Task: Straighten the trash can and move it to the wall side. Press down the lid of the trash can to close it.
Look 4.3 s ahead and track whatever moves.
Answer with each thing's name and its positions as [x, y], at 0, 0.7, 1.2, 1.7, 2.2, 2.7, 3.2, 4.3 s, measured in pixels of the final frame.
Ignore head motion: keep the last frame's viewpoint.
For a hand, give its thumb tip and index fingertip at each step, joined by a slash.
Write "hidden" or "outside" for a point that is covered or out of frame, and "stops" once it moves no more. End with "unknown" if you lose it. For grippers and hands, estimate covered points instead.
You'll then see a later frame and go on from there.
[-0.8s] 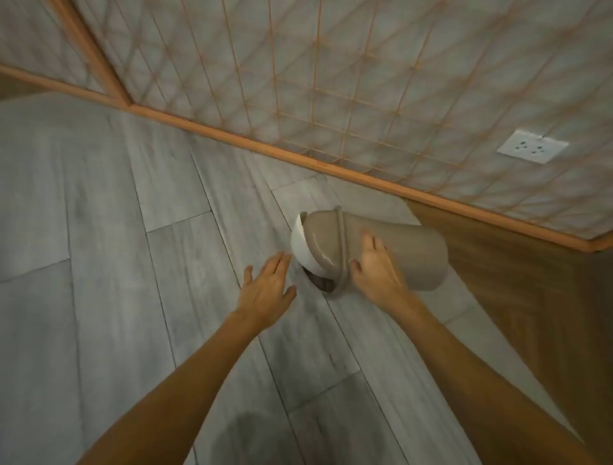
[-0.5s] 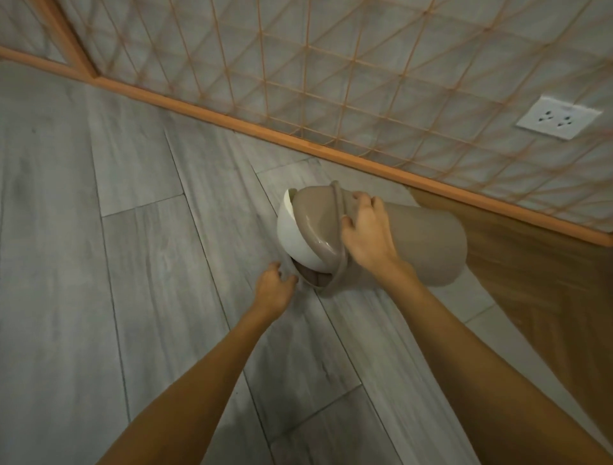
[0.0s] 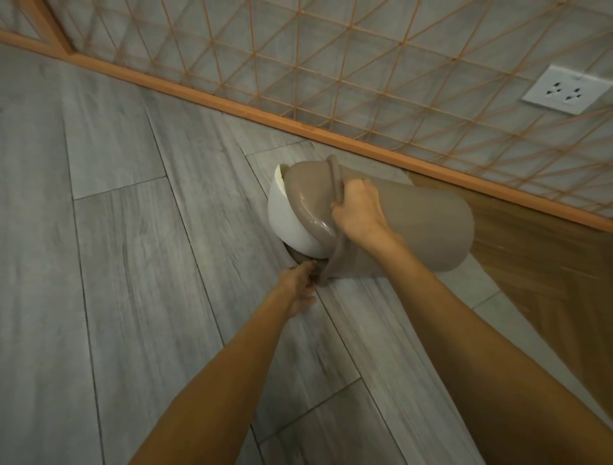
taupe trash can with white swing lid: [372, 223] [399, 194] [423, 199] [443, 215] [466, 216] [454, 192] [441, 159] [430, 124]
left hand: [316, 265]/[324, 272] [293, 180]/[309, 209] [374, 150]/[357, 176] [391, 184]/[379, 196] [450, 282]/[471, 184] [433, 242]/[450, 177] [431, 189]/[443, 128] [411, 133]/[429, 93]
right hand: [342, 204]/[341, 197] [446, 161]/[439, 147] [506, 214]/[488, 189] [526, 242]/[503, 227] [456, 273]/[496, 188] [448, 248]/[489, 175] [441, 190]/[481, 124] [435, 138]/[460, 81]

